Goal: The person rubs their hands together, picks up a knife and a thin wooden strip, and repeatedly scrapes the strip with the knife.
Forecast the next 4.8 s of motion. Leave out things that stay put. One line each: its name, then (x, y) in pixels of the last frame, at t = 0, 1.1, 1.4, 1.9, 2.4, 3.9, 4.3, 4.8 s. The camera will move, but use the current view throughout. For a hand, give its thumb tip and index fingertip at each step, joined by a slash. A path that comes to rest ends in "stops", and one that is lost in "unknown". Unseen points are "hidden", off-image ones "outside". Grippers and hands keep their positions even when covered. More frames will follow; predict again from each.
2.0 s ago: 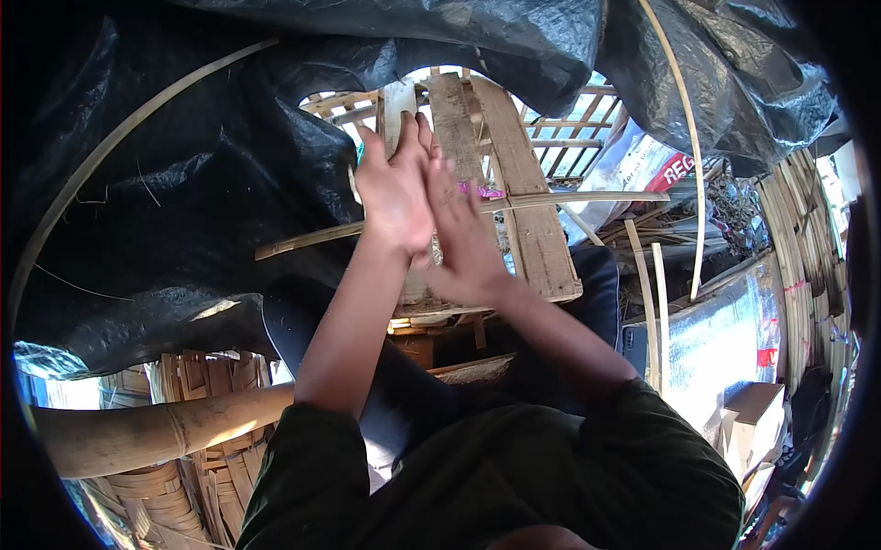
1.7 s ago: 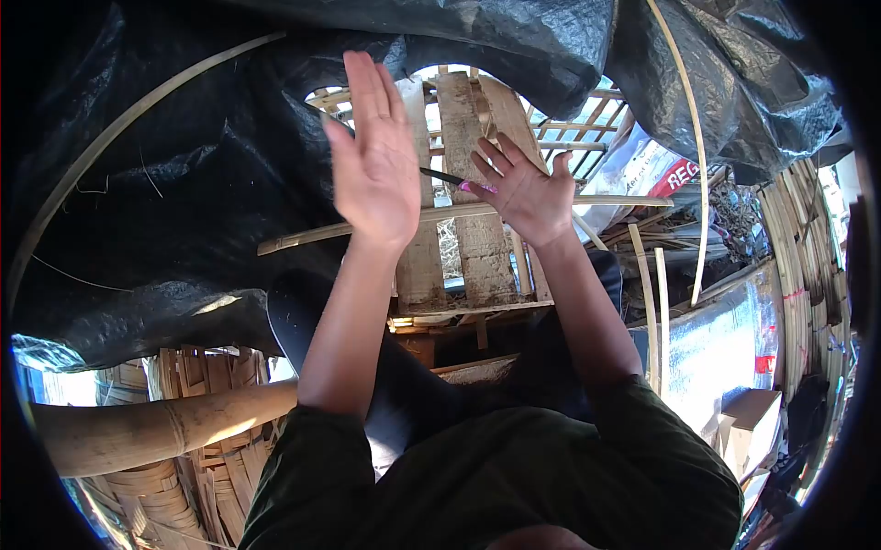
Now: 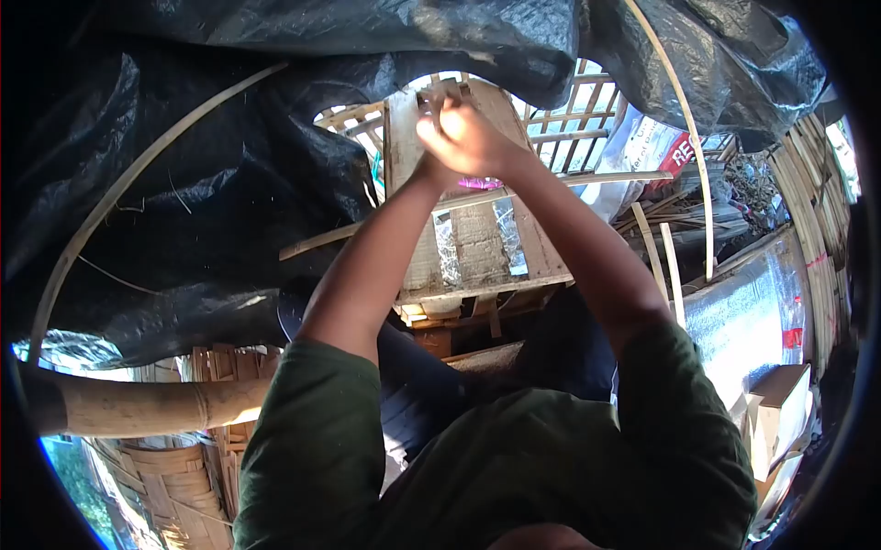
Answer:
knife with pink handle: (468, 181) (468, 181) (468, 181) (468, 181) (459, 157) (491, 199) stops
thin bamboo strip: (475, 198) (475, 198) (475, 198) (475, 198) (459, 206) (469, 216) stops
left hand: (478, 156)/(480, 129) (477, 91)/(470, 70) (411, 134)/(404, 123) (405, 226)/(402, 199) (403, 224)/(395, 215) (435, 300)/(430, 321) (333, 297)/(365, 373) (340, 356)/(339, 375)
right hand: (401, 129)/(381, 114) (443, 162)/(435, 132) (450, 173)/(443, 159) (459, 161)/(472, 156) (473, 164)/(472, 158) (500, 204)/(502, 197) stops

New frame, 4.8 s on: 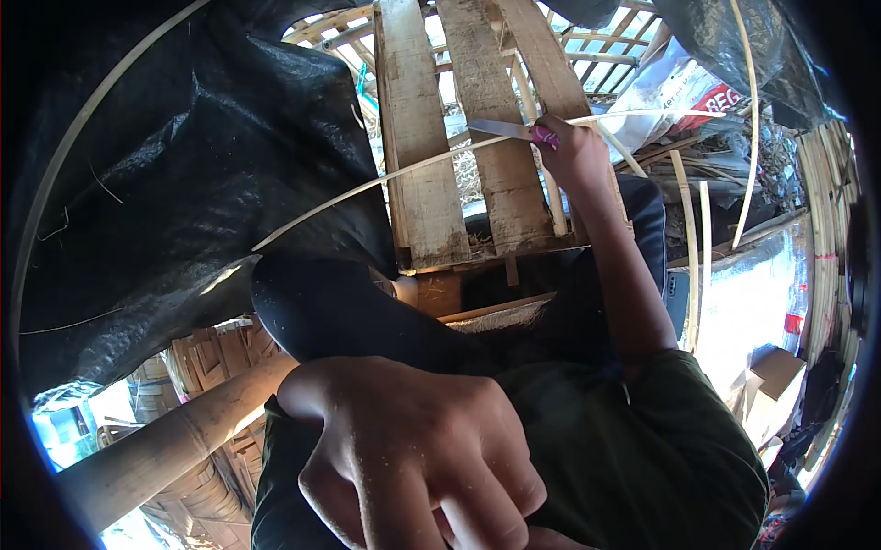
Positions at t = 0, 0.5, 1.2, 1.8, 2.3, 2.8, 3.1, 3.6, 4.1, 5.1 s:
knife with pink handle: (529, 133) (531, 135) (532, 136) (532, 135) (531, 134) (533, 133) (550, 119) (567, 75) (510, 106) (530, 60)
thin bamboo strip: (482, 144) (507, 135) (480, 144) (478, 135) (492, 124) (473, 136) (483, 139) (488, 103) stops
left hand: outside (442, 161)/(507, 119) (436, 137)/(435, 141) (402, 137)/(398, 136) (385, 153)/(381, 153) (397, 193)/(392, 164) (397, 185)/(395, 166) (377, 150)/(389, 136) (421, 152)/(423, 143) (386, 220)/(396, 199)
right hand: (539, 138)/(542, 128) (540, 139)/(543, 127) (541, 139)/(545, 129) (541, 139)/(547, 132) (539, 137)/(544, 124) (541, 136)/(546, 128) (554, 123)/(554, 109) (585, 90)/(583, 86) (531, 108)/(496, 62) (538, 76)/(542, 69)

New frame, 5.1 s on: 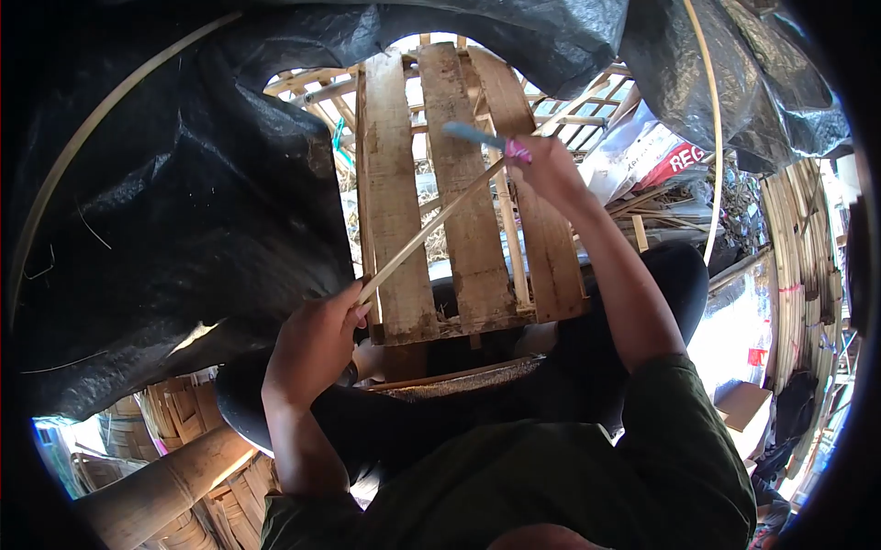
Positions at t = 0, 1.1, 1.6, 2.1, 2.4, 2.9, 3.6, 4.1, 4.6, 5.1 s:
knife with pink handle: (504, 144) (539, 142) (515, 153) (517, 145) (517, 145) (519, 146) (529, 142) (524, 143) (491, 166) (511, 155)
thin bamboo strip: (461, 199) (487, 177) (488, 175) (489, 177) (487, 180) (493, 178) (498, 176) (495, 179) (479, 193) (481, 182)
left hand: (364, 310)/(373, 289) (399, 248)/(389, 247) (398, 248)/(389, 250) (403, 252)/(391, 242) (403, 251)/(390, 256) (403, 251)/(392, 254) (412, 253)/(402, 255) (412, 253)/(404, 256) (409, 253)/(404, 250) (410, 245)/(402, 248)
right hand: (510, 159)/(514, 152) (538, 138)/(548, 155) (515, 150)/(524, 169) (519, 145)/(529, 164) (521, 146)/(531, 164) (521, 147)/(533, 165) (533, 144)/(540, 158) (530, 148)/(536, 163) (495, 166)/(507, 176) (508, 166)/(522, 167)

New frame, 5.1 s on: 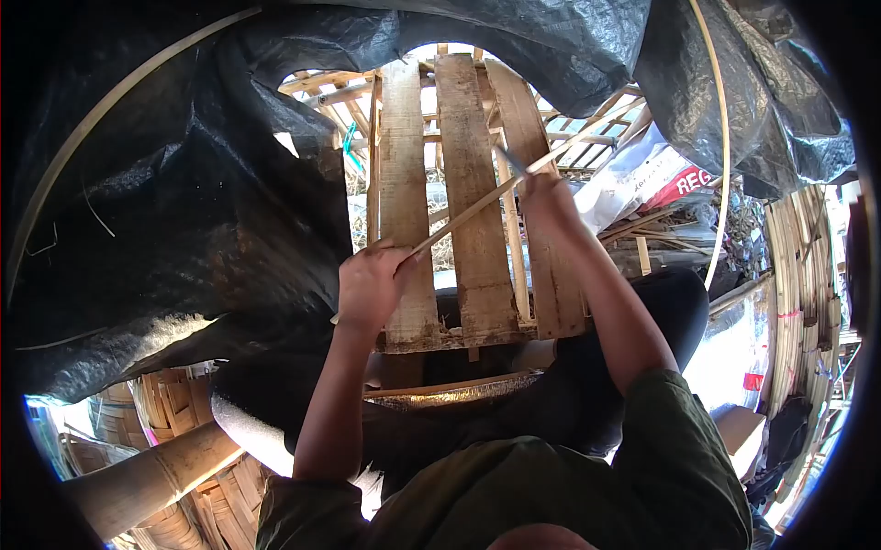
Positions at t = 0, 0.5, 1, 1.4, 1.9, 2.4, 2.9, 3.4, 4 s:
knife with pink handle: (522, 170) (498, 183) (526, 167) (475, 201) (495, 192) (510, 184) (535, 175) (532, 173) (470, 228)
thin bamboo strip: (491, 197) (485, 197) (492, 195) (497, 193) (515, 203) (506, 208) stops
left hand: (417, 254)/(409, 257) (418, 253)/(408, 252) (421, 255)/(409, 250) (422, 258)/(409, 257) (419, 271)/(408, 271) (415, 285)/(405, 287) (416, 281)/(406, 281) stops
right hand: (518, 181)/(532, 183) (504, 181)/(514, 199) (526, 167)/(534, 185) (479, 203)/(496, 219) (489, 206)/(508, 217) (513, 190)/(520, 199) (537, 176)/(544, 184) (533, 176)/(540, 187) (472, 230)/(481, 237)

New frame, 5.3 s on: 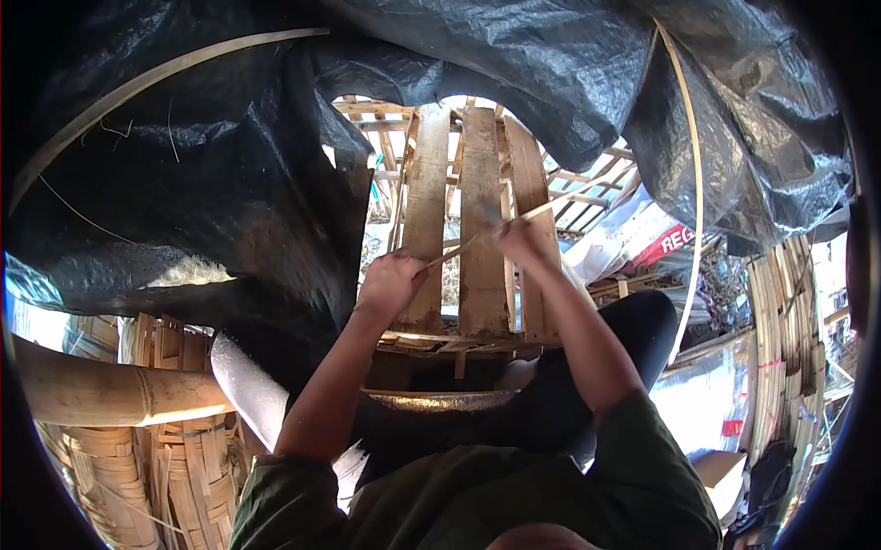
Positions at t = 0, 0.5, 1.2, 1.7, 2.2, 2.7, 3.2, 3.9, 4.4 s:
knife with pink handle: (496, 221) (493, 229) (493, 243) (537, 210) (533, 211) (533, 213) (535, 208) (514, 232) (512, 227)
left hand: (426, 271)/(419, 271) (436, 271)/(424, 275) (435, 276)/(424, 278) (444, 272)/(436, 269) stops
right hand: (497, 225)/(504, 236) (499, 235)/(506, 246) (498, 246)/(500, 256) (541, 212)/(540, 220) (537, 214)/(540, 225) (536, 214)/(541, 224) (537, 208)/(542, 227) (518, 235)/(520, 244) (512, 229)/(517, 244)

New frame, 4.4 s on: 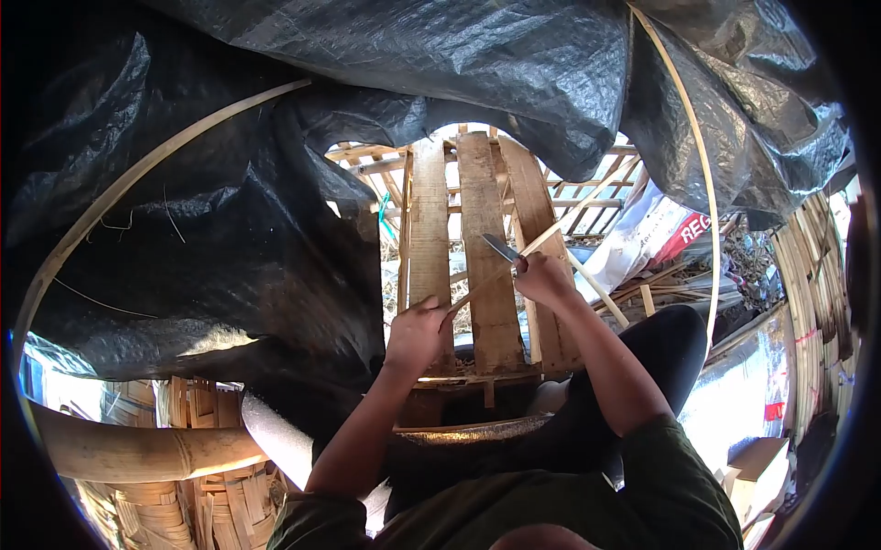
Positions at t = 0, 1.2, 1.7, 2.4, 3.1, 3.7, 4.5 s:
knife with pink handle: (516, 257) (536, 239) (498, 266) (508, 254) (534, 237) (526, 244) (488, 279)
right hand: (516, 260)/(524, 272) (534, 243)/(542, 255) (506, 268)/(518, 277) (510, 257)/(522, 271) (525, 255)/(533, 256) (528, 259)/(530, 264) (490, 284)/(497, 279)

